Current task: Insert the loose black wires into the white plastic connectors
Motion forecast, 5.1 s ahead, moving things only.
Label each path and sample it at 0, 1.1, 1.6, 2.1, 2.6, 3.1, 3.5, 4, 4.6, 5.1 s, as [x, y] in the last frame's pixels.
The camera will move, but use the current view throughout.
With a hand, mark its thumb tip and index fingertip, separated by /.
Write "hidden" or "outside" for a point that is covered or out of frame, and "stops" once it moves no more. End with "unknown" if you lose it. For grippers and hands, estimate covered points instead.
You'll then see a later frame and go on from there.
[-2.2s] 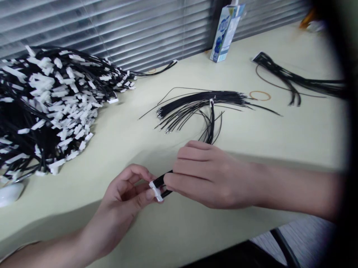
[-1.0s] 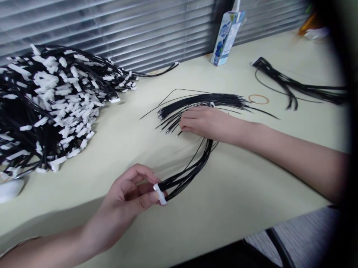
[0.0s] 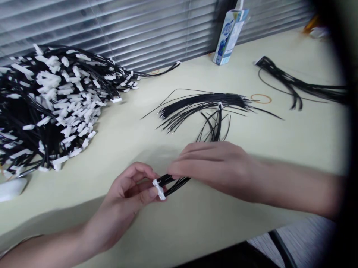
thin black wire: hidden hidden hidden hidden hidden [186, 129] [200, 136] [200, 136] [198, 138] [197, 139]
left hand: [158, 186]/[155, 177] [157, 187]/[155, 176] [158, 188]/[155, 178] [157, 190]/[152, 182] [159, 192]/[156, 182] [160, 193]/[156, 185] [160, 189]/[158, 180] [156, 186]/[153, 177] stops
right hand: [189, 172]/[175, 179] [175, 181]/[178, 184] [179, 180]/[182, 186] [176, 187]/[172, 188] [188, 126]/[182, 127] [188, 129]/[184, 132] [186, 126]/[183, 127] [180, 177]/[182, 181] [182, 176]/[182, 182] [184, 173]/[186, 183]

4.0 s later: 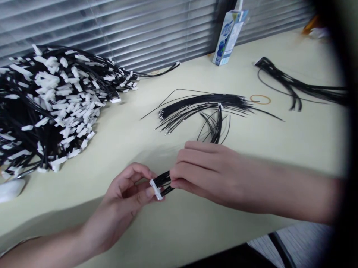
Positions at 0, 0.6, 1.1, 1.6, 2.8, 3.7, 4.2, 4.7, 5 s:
white connector with black wire harness: [156, 189] [156, 190] [156, 190] [157, 190] [160, 197] [160, 196] [157, 190] stops
thin black wire: hidden hidden hidden hidden [190, 144] [187, 140] [205, 140] [199, 143] [200, 143]
left hand: [154, 187]/[152, 179] [155, 188]/[151, 178] [156, 189]/[152, 180] [156, 188]/[152, 180] [159, 196]/[157, 186] [158, 196]/[155, 186] [155, 188]/[151, 180] stops
right hand: [179, 179]/[181, 183] [181, 178]/[181, 184] [183, 175]/[184, 185] [180, 179]/[175, 182] [200, 140]/[199, 147] [198, 136]/[191, 142] [179, 171]/[174, 175] [179, 177]/[178, 182] [182, 178]/[181, 183]

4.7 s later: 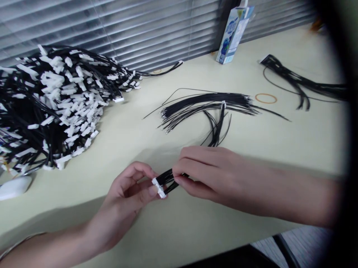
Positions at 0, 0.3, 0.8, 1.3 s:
right hand: [183, 176]/[182, 181] [186, 177]/[185, 181] [190, 172]/[181, 180] [188, 173]/[179, 179]

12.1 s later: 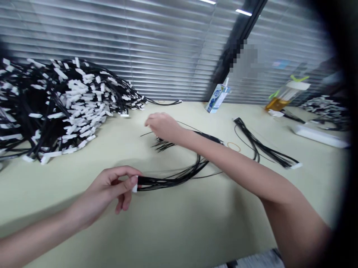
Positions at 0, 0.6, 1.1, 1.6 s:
white connector with black wire harness: [136, 184] [135, 181] [137, 184] [141, 207]
bent thin black wire: [187, 126] [167, 129] [177, 119] [174, 187]
left hand: [139, 179]/[143, 179] [137, 176]/[139, 174] [138, 179]/[140, 175] [142, 200]/[144, 195]

